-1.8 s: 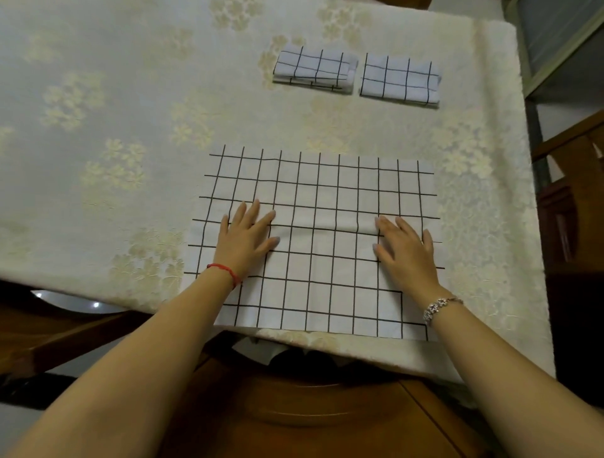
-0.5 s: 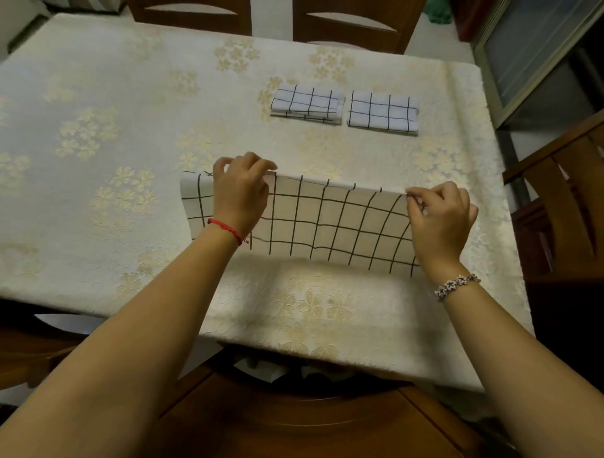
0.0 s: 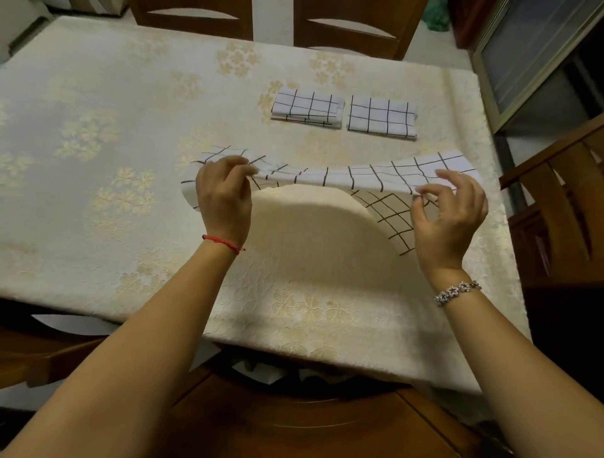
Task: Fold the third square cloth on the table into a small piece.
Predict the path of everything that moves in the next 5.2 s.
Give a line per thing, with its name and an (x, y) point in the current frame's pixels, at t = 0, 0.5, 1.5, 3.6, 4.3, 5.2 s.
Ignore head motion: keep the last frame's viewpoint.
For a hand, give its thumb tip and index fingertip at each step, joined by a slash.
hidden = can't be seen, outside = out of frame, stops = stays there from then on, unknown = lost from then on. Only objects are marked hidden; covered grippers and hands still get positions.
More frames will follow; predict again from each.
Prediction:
white cloth with black grid pattern: (330, 179) (328, 228) (322, 238) (300, 238) (300, 245) (307, 250)
left hand: (242, 172)/(250, 168) (248, 252)/(260, 244) (204, 243)/(199, 241) (188, 246)/(184, 247) (189, 261)/(183, 250) (190, 252)/(194, 256)
right hand: (422, 192)/(421, 190) (412, 252)/(406, 242) (428, 254)/(425, 263) (409, 253)/(421, 251) (402, 256)/(406, 263) (415, 266)/(411, 276)

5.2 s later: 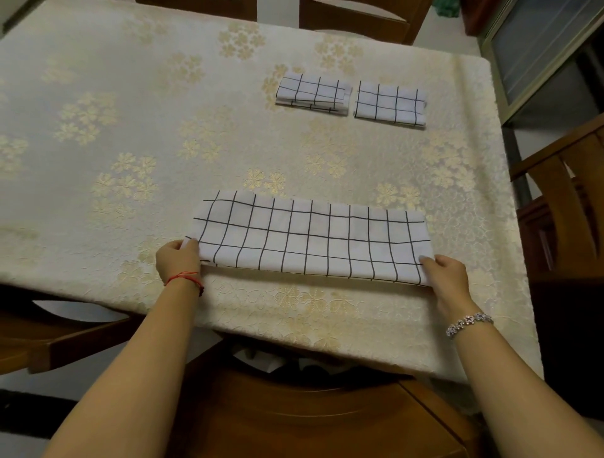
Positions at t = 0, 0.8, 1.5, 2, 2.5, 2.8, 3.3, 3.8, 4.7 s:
left hand: (192, 240)/(197, 244) (200, 242)/(196, 232) (196, 234)/(182, 234) (196, 244)/(191, 244) (204, 250)/(197, 235) (269, 250)/(263, 228) (267, 263)/(259, 241) (268, 260)/(258, 234) (196, 261)/(177, 279)
right hand: (421, 258)/(417, 268) (360, 251)/(369, 226) (355, 263)/(364, 238) (355, 263)/(366, 237) (349, 264)/(356, 234) (339, 267)/(343, 238) (352, 272)/(361, 243) (378, 263)/(392, 238) (296, 277)/(301, 240)

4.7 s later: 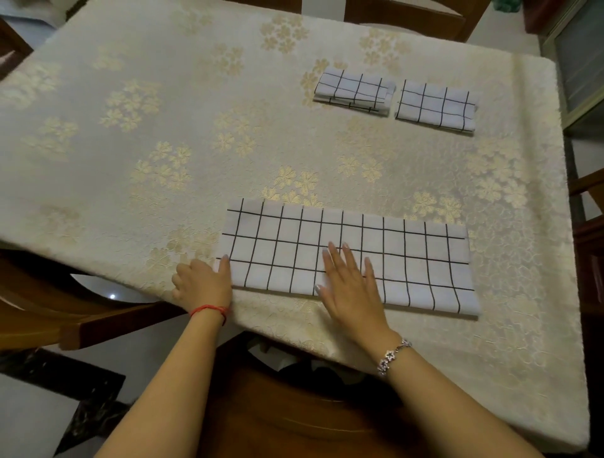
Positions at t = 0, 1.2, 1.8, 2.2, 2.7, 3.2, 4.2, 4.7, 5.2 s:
white cloth with black grid pattern: (345, 255) (350, 256) (349, 258) (364, 259) (378, 257) (379, 257) (379, 261) stops
left hand: (221, 255)/(201, 271) (236, 244)/(236, 246) (243, 266)/(247, 258) (273, 253)/(274, 234) (328, 288)/(330, 263) (324, 281)/(326, 256) (317, 267)/(313, 244) (312, 237)/(310, 210) (313, 238)/(310, 211)
right hand: (320, 284)/(328, 245) (273, 306)/(283, 265) (274, 303)/(286, 264) (304, 297)/(330, 264) (315, 317)/(321, 282) (337, 290)/(344, 254) (329, 286)/(335, 258) (328, 285)/(338, 251) (420, 283)/(442, 256)

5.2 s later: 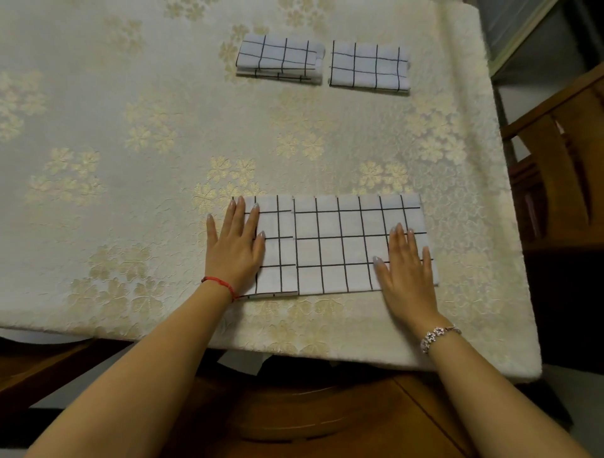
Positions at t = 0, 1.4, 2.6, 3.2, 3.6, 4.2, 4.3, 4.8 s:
white cloth with black grid pattern: (330, 245) (329, 245) (296, 244) stops
left hand: (261, 232)/(253, 202) (395, 283)/(397, 278) (291, 264)/(288, 228) (305, 268)/(300, 231) (305, 267)/(299, 233) (310, 268)/(301, 233) (307, 261)/(298, 232) (230, 242)/(218, 252)
right hand: (378, 259)/(395, 227) (420, 245)/(414, 265) (304, 282)/(302, 245) (317, 273)/(326, 233) (329, 231)/(344, 198) (325, 238)/(344, 201) (325, 239)/(342, 201) (302, 282)/(310, 241)

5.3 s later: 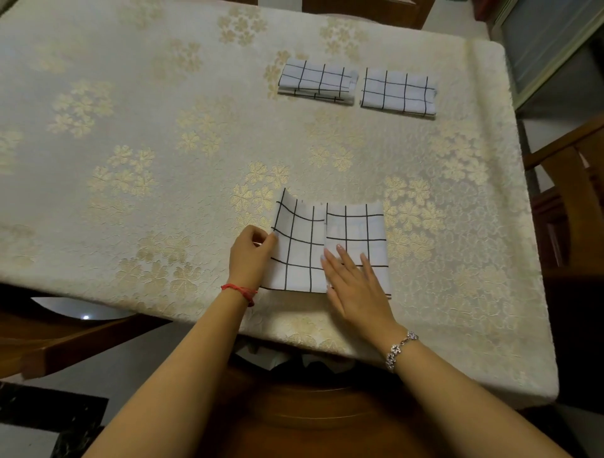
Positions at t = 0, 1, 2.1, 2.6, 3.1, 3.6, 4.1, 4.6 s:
white cloth with black grid pattern: (327, 247) (338, 243) (363, 246) (359, 251) (344, 258) (351, 256) stops
left hand: (273, 232)/(269, 242) (311, 220)/(307, 228) (385, 227)/(379, 226) (347, 214)/(341, 195) (303, 223)/(297, 230) (326, 241)/(324, 224) (332, 247)/(332, 218) (332, 246)/(330, 215)
right hand: (328, 276)/(327, 261) (320, 309)/(329, 276) (408, 276)/(407, 255) (384, 266)/(396, 234) (380, 257)/(392, 228) (364, 258)/(370, 227) (362, 259)/(379, 229) (364, 259)/(383, 229)

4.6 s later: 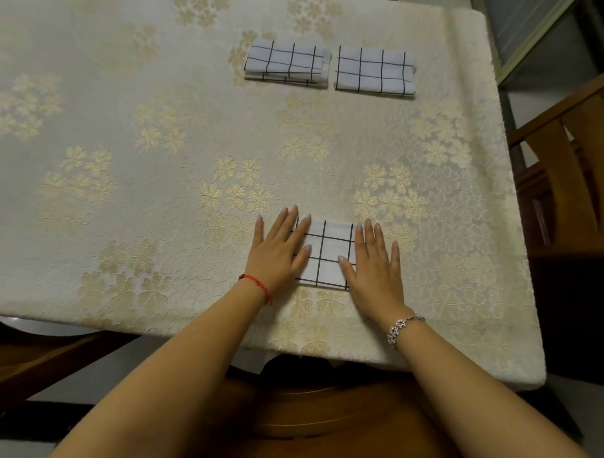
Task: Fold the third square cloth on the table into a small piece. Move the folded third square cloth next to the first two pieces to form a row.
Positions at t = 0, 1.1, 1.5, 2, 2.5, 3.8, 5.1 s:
white cloth with black grid pattern: (332, 254) (325, 257) (319, 248) (287, 245) (179, 263) outside outside
left hand: (309, 244)/(307, 210) (281, 240)/(273, 246) (276, 236)/(272, 243) (236, 244)/(233, 251) (112, 281)/(95, 282) outside outside
right hand: (343, 256)/(363, 222) (370, 246)/(369, 240) (360, 229)/(358, 227) (319, 219)/(314, 215) (208, 218)/(204, 220) outside outside

